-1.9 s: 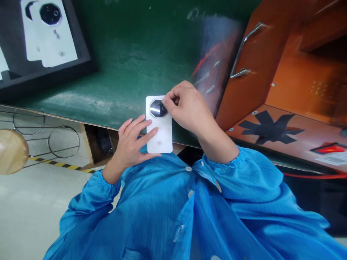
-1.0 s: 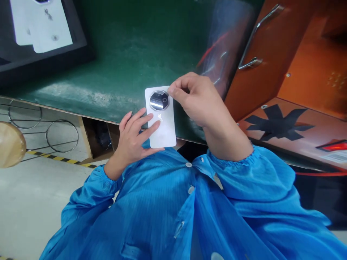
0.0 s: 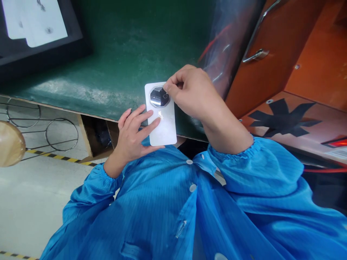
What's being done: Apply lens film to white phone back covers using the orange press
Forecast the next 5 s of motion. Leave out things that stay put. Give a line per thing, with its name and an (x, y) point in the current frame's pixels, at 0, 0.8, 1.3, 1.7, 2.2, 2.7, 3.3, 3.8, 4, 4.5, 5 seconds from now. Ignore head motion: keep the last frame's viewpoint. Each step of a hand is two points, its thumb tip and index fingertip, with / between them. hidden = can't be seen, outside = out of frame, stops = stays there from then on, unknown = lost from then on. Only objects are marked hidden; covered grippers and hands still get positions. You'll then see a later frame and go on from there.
white phone back cover: (161, 114) (161, 114) (161, 113) (162, 115) (282, 138) outside outside outside outside outside outside
white phone back cover: hidden hidden hidden hidden hidden hidden outside (239, 157) (257, 175) (223, 166) (228, 164)
clear lens film: (160, 97) (159, 97) (160, 96) (161, 95) (324, 75) hidden hidden hidden hidden hidden hidden
left hand: (165, 149)/(162, 121) (165, 147)/(161, 121) (165, 147)/(161, 120) (165, 151)/(160, 118) (241, 183)/(322, 148) unknown
right hand: (163, 85)/(167, 92) (161, 85)/(168, 90) (189, 75)/(182, 81) (188, 127)/(189, 127) (275, 203)/(285, 184) outside outside outside outside outside outside

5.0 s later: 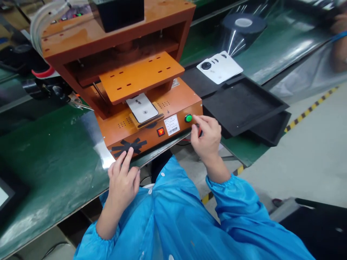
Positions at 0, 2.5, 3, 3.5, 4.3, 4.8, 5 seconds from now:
white phone back cover: hidden outside (30, 195) (66, 185) stops
left hand: (136, 171)/(137, 173) (2, 193)/outside unknown
right hand: (192, 126)/(190, 116) (124, 198)/(116, 200) (115, 187)/(105, 179) (124, 187)/(117, 184) (104, 179)/(105, 179) (103, 177)/(100, 175) (103, 179)/(107, 178)

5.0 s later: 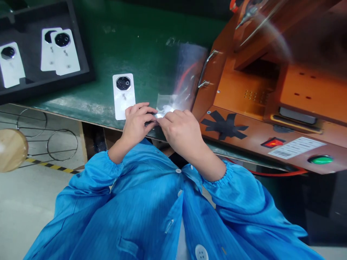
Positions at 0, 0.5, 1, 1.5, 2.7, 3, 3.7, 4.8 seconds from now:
white phone back cover: (124, 96) (124, 96) (121, 97) (133, 115) (134, 116) (134, 116) (133, 116) outside
clear lens film: (162, 113) (165, 114) (151, 100) (129, 101) (130, 103) (131, 103) (129, 103) (323, 155)
left hand: (155, 121)/(156, 124) (161, 129)/(160, 120) (145, 136)/(132, 104) (142, 139)/(141, 127) (140, 139)/(140, 128) (140, 139)/(140, 128) (140, 139)/(139, 127) (324, 93)/(315, 85)
right hand: (161, 121)/(159, 122) (166, 125)/(165, 127) (160, 98)/(158, 104) (135, 96)/(140, 102) (129, 97)/(135, 102) (131, 96)/(136, 101) (145, 96)/(139, 98) (335, 226)/outside

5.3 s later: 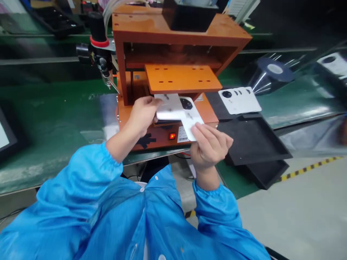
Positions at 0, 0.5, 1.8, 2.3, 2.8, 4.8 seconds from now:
white phone back cover: (169, 107) (131, 175) (151, 172) (147, 157) (151, 164) hidden
white phone back cover: (191, 118) (162, 103) (162, 109) (166, 106) (166, 106) hidden
left hand: (159, 104)/(157, 106) (128, 174)/(123, 184) (136, 175)/(136, 180) (135, 161)/(132, 168) (135, 164)/(139, 169) (4, 127)/outside
right hand: (200, 135)/(190, 127) (167, 117)/(159, 112) (151, 102)/(157, 93) (198, 143)/(200, 131) (188, 157)/(188, 148) (131, 179)/(125, 182)

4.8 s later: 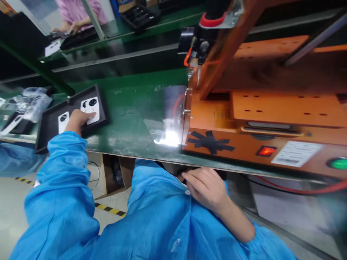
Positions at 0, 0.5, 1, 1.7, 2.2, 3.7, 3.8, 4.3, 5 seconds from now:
white phone back cover: (92, 110) (87, 107) (129, 129) (130, 133) (130, 133) (142, 144) stops
clear lens film: hidden hidden hidden (154, 131) (153, 129) (137, 135) stops
left hand: (99, 102)/(88, 106) (84, 100)/(80, 105) (129, 135)/(119, 124) (157, 134)/(156, 131) (154, 133)/(158, 132) (148, 163)/(145, 152) stops
right hand: (187, 177)/(181, 177) (173, 167)/(167, 165) (170, 164)/(166, 163) (157, 127)/(156, 130) (155, 131)/(156, 132) (140, 130)/(141, 133) stops

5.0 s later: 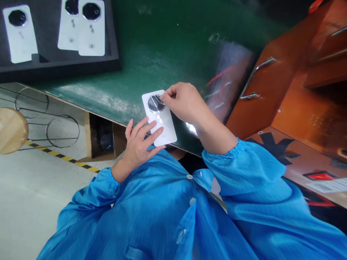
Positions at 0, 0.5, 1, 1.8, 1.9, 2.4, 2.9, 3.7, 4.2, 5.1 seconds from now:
white phone back cover: hidden hidden hidden hidden hidden outside (301, 161) (243, 180) (262, 191) (305, 197)
white phone back cover: (159, 118) (159, 117) (159, 118) outside outside outside outside outside outside outside
clear lens film: (156, 103) (156, 103) (156, 102) outside outside outside hidden hidden hidden hidden
left hand: (164, 145)/(162, 130) (164, 145)/(162, 130) (165, 146)/(162, 129) (320, 125)/(303, 104) outside/(327, 108) outside (305, 175)/(266, 161) (237, 184)/(224, 183) (251, 187)/(239, 186) (301, 189)/(282, 186)
right hand: (162, 98)/(165, 103) (163, 98)/(164, 103) (186, 100)/(178, 101) outside outside outside outside outside unknown

